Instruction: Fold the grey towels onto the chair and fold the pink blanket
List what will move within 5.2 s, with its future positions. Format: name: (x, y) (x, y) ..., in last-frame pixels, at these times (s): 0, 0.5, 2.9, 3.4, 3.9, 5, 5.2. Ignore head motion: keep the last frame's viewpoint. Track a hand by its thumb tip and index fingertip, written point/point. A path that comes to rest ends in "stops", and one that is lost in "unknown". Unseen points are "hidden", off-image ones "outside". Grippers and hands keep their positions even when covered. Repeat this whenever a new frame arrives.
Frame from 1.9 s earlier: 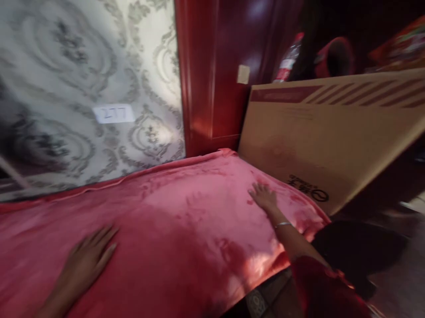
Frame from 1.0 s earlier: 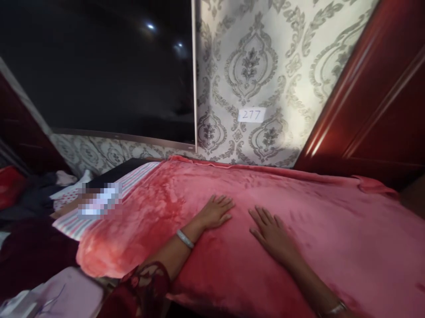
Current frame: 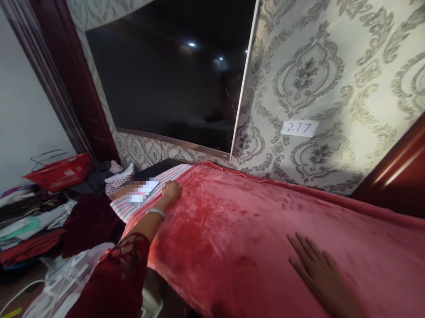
pink fleece blanket: (279, 247) (279, 245) hidden hidden (290, 263) (283, 256) (283, 256)
right hand: (291, 259)/(288, 239) (293, 260)/(289, 239) (313, 280)/(304, 256) (345, 273)/(332, 264) (327, 245)/(317, 241) (306, 246)/(304, 235) (299, 243)/(299, 229)

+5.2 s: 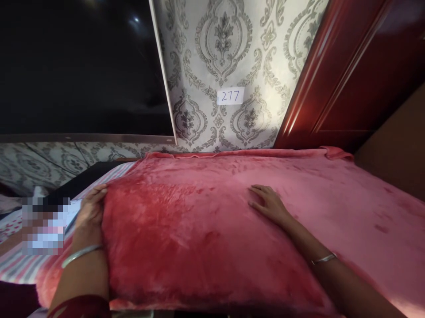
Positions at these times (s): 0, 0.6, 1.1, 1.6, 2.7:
left hand: (110, 192)/(106, 187) (107, 191)/(101, 188) (110, 192)/(111, 188) (114, 193)/(115, 191) (198, 188)/(197, 192)
right hand: (249, 201)/(247, 190) (205, 203)/(205, 198) (212, 194)/(210, 199) (212, 195)/(209, 201) (222, 197)/(219, 193)

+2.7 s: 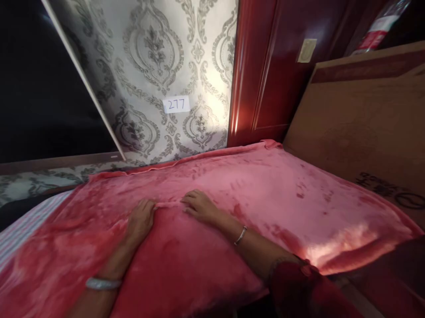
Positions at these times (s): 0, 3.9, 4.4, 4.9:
pink fleece blanket: (196, 225) (200, 212) (199, 217) (197, 229)
right hand: (182, 209)/(179, 205) (292, 168)/(287, 169) (305, 172)/(301, 176) (316, 155)/(309, 157)

